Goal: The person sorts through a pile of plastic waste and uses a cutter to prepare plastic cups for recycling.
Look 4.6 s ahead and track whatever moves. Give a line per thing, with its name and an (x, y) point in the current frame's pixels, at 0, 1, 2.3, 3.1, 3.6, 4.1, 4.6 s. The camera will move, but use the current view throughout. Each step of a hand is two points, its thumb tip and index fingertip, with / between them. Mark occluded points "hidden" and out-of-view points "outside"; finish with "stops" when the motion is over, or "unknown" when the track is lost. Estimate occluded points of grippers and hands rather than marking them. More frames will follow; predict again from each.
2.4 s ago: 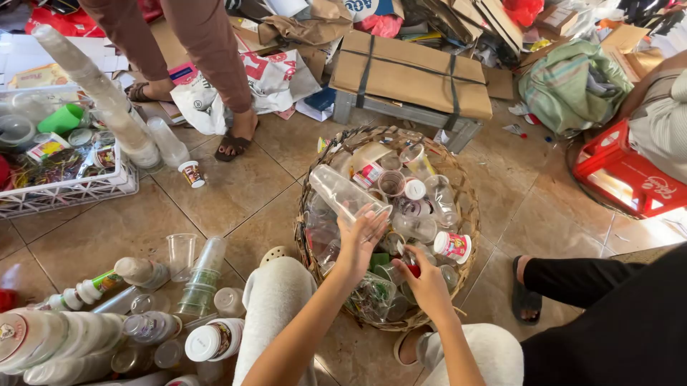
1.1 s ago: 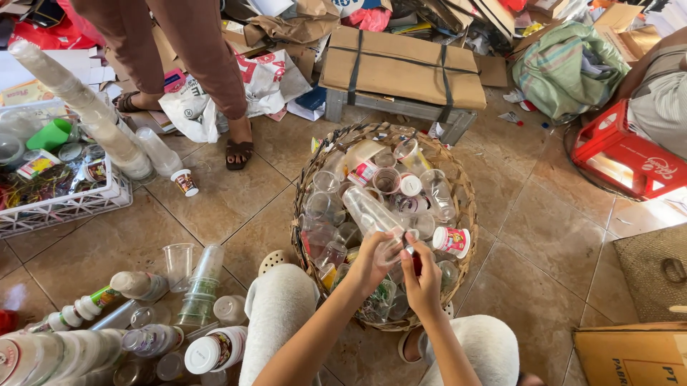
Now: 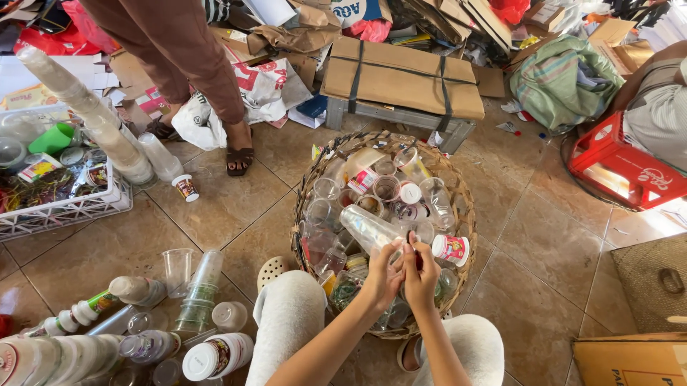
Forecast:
tall clear plastic cup: (372, 232) (369, 228) (374, 222) (371, 222) (334, 205) (341, 207) (350, 208)
red utility cutter: (415, 253) (410, 260) (414, 255) (410, 264) (419, 284) (424, 286) (433, 291)
left hand: (395, 243)/(394, 237) (392, 241)/(401, 238) (393, 241)/(387, 225) (383, 251)/(395, 242) (354, 217)/(337, 202) (352, 214)/(360, 206) (353, 214)/(371, 206)
right hand: (403, 250)/(403, 247) (399, 255)/(401, 250) (409, 251)/(404, 249) (417, 248)/(411, 240) (436, 237)/(423, 237) (413, 247)/(404, 239) (404, 263)/(406, 264)

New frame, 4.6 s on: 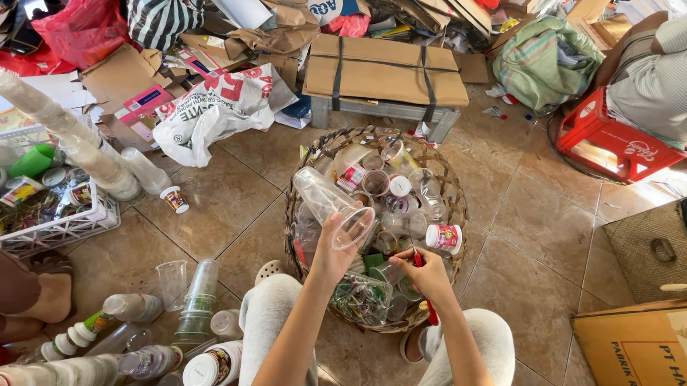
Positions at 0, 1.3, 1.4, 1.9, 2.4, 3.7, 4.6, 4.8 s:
tall clear plastic cup: (333, 208) (365, 217) (368, 219) (359, 226) (349, 226) (357, 233) stops
red utility cutter: (424, 284) (412, 264) (412, 265) (410, 259) (411, 276) stops
left hand: (336, 214)/(355, 204) (354, 221)/(379, 223) (355, 222)/(387, 224) (345, 219)/(373, 223) (332, 218)/(347, 219) (340, 219)/(360, 227) stops
right hand: (394, 259)/(396, 259) (391, 254)/(393, 258) (385, 258)/(393, 259) (399, 251)/(398, 244) (379, 269)/(372, 252) (385, 273)/(377, 262) (386, 275)/(379, 264) (382, 279)/(372, 266)

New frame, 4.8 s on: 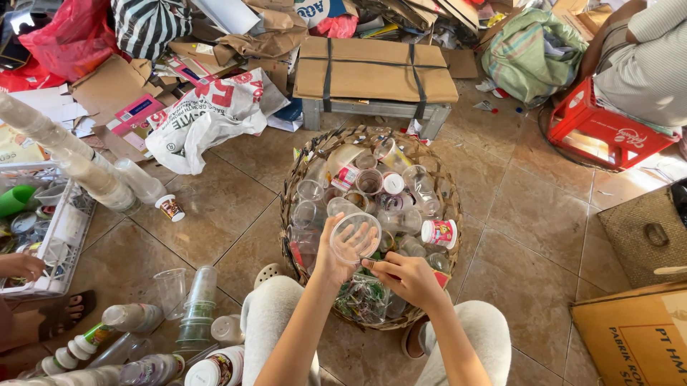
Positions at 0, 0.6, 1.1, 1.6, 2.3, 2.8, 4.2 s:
red utility cutter: (406, 271) (407, 269) (446, 253) (409, 271) (406, 270) (421, 265) (399, 276)
right hand: (377, 274)/(366, 262) (377, 269)/(368, 256) (427, 239)/(427, 232) (379, 272)/(370, 259) (382, 263)/(377, 252) (393, 260)/(386, 247) (369, 271)/(362, 258)

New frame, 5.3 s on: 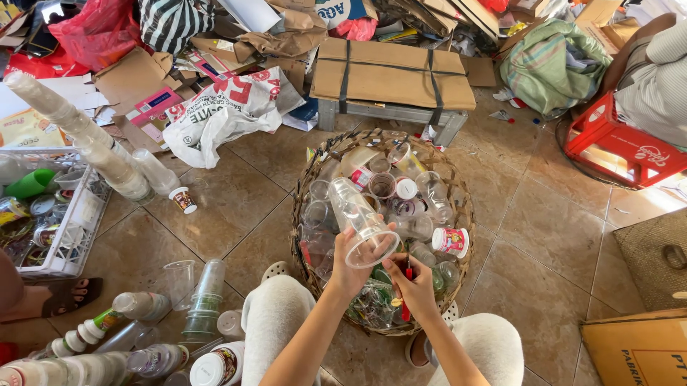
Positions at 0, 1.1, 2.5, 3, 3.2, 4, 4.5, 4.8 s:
left hand: (348, 227)/(378, 216) (337, 222)/(364, 210) (382, 248)/(353, 206) (389, 253)/(354, 208) (389, 253)/(351, 208) (344, 225)/(377, 223) stops
right hand: (388, 263)/(386, 264) (392, 259)/(390, 264) (400, 258)/(398, 260) (399, 257)/(401, 263) (398, 258)/(399, 259) (384, 270)/(395, 256) (400, 264)/(410, 235) (399, 264)/(400, 240)

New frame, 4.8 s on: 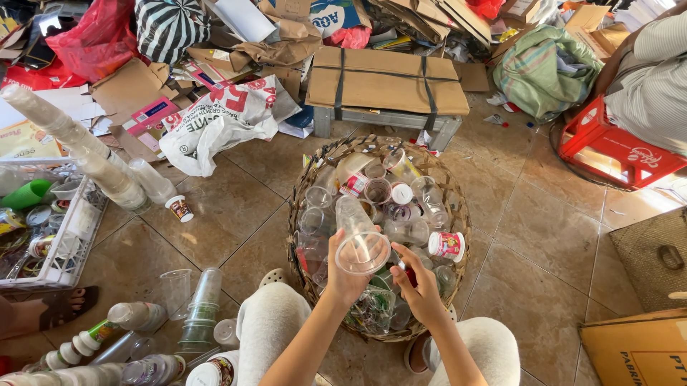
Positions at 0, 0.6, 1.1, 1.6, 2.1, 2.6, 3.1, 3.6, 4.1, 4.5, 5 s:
red utility cutter: (411, 277) (408, 277) (409, 277) (409, 275) (410, 276) (410, 275) (410, 278) (418, 277) (425, 281) stops
left hand: (340, 230)/(374, 228) (336, 229)/(371, 225) (340, 232)/(373, 229) (337, 231)/(369, 231) (338, 230)/(362, 229) (340, 229)/(348, 225) (337, 227)/(351, 232) (348, 227)/(372, 234) (347, 228)/(369, 234) (348, 228)/(367, 233) (353, 233)/(357, 231)
right hand: (394, 269)/(395, 245) (392, 271)/(392, 247) (390, 268)/(395, 245) (390, 265)/(391, 243) (390, 266)/(392, 243) (392, 264)/(393, 241) (391, 274)/(390, 250) (396, 269)/(397, 248) (392, 277)/(389, 265) (393, 274)/(393, 264) (395, 268)/(394, 253)

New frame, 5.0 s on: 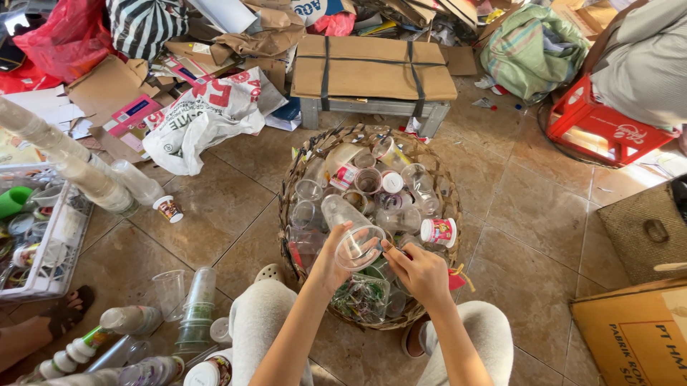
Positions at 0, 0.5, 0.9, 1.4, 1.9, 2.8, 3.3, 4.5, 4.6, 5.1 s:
tall clear plastic cup: (352, 232) (342, 232) (334, 226) (327, 230) (343, 232) (342, 231) (342, 229) (344, 226) (342, 226) (338, 223)
red utility cutter: (420, 266) (413, 261) (405, 265) (397, 266) (410, 270) (406, 273) (398, 275) (402, 267) (399, 268) (399, 274)
left hand: (342, 224)/(347, 222) (326, 216)/(352, 223) (321, 214)/(350, 219) (312, 218)/(346, 220) (326, 220)/(354, 227) (323, 219)/(352, 224) (324, 219)/(355, 224) (334, 218)/(361, 226) (331, 218)/(361, 227) (322, 216)/(358, 223)
right hand: (386, 257)/(384, 242) (379, 257)/(378, 245) (374, 261)/(377, 252) (368, 264)/(367, 258) (376, 261)/(371, 247) (374, 273)/(369, 263) (378, 269)/(373, 255) (383, 259)/(379, 244) (381, 263)/(378, 249) (377, 270)/(373, 254)

